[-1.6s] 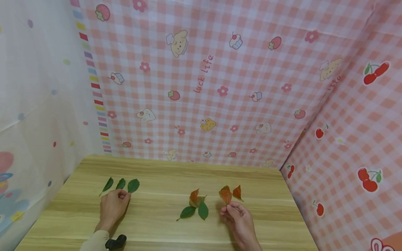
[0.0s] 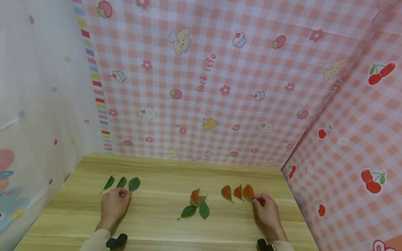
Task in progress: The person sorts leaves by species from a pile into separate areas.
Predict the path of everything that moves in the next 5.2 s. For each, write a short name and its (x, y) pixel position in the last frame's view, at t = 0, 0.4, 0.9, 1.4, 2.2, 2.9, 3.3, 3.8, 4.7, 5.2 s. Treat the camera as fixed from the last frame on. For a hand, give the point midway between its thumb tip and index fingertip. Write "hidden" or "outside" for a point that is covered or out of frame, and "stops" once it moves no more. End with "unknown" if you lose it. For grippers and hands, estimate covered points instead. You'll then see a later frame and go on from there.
left hand: (132, 191) (132, 191) (132, 190) (132, 190) (133, 190) (133, 189) (146, 195) (173, 205) (186, 212) (185, 212)
right hand: (250, 196) (251, 197) (251, 197) (250, 197) (250, 196) (255, 196) (253, 195) (225, 196) (198, 196) (195, 197)

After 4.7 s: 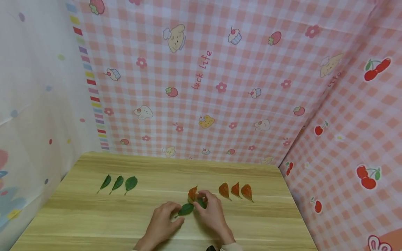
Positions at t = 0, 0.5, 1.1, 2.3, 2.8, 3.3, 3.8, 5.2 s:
green leaf: (186, 209) (186, 209) (186, 209) (175, 203) (170, 200) (164, 197) (152, 197) (146, 184)
left hand: (184, 210) (182, 210) (181, 211) (170, 204) (164, 199) (160, 197) (148, 196) (145, 189)

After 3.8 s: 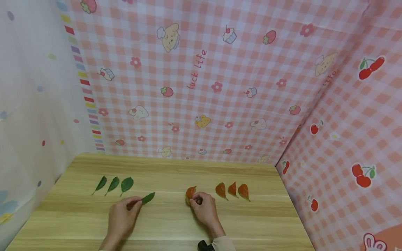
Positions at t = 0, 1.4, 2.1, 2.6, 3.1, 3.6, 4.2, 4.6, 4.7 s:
green leaf: (148, 198) (143, 185) stops
orange pointed leaf: (190, 192) (190, 192) (191, 192) (191, 192) (192, 190) (200, 187) (219, 189) (241, 190) (243, 190)
left hand: (144, 197) (141, 190) stops
right hand: (190, 196) (190, 197) (190, 197) (190, 197) (191, 195) (198, 193) (216, 195) (235, 195) (238, 196)

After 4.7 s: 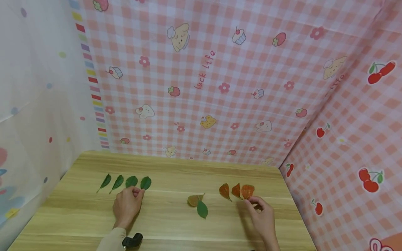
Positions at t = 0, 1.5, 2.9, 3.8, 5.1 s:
orange pointed leaf: (247, 191) (258, 193) stops
right hand: (242, 197) (257, 196) (258, 195) (260, 194) (212, 189)

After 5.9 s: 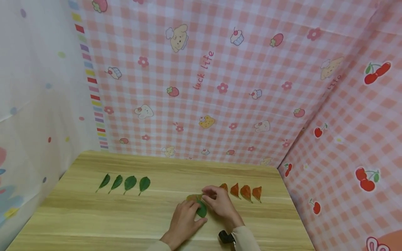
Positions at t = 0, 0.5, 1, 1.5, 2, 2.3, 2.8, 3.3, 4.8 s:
green leaf: (202, 209) (202, 208) (201, 207) (189, 203) (173, 196) (168, 192) (160, 190) (154, 192) (158, 185)
left hand: (203, 210) (201, 212) (196, 213) (185, 206) (166, 196) (162, 193) (158, 188) (154, 187) (157, 183)

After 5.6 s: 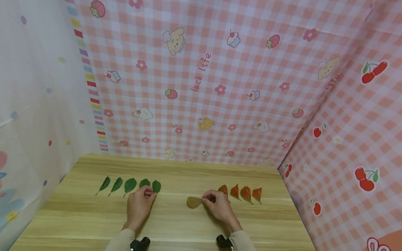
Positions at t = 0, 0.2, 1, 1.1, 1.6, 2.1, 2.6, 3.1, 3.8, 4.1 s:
orange leaf with tan underside: (193, 202) (193, 202) (193, 202) (193, 202) (192, 199) (200, 204) (200, 198) (207, 194) (246, 191) (261, 191)

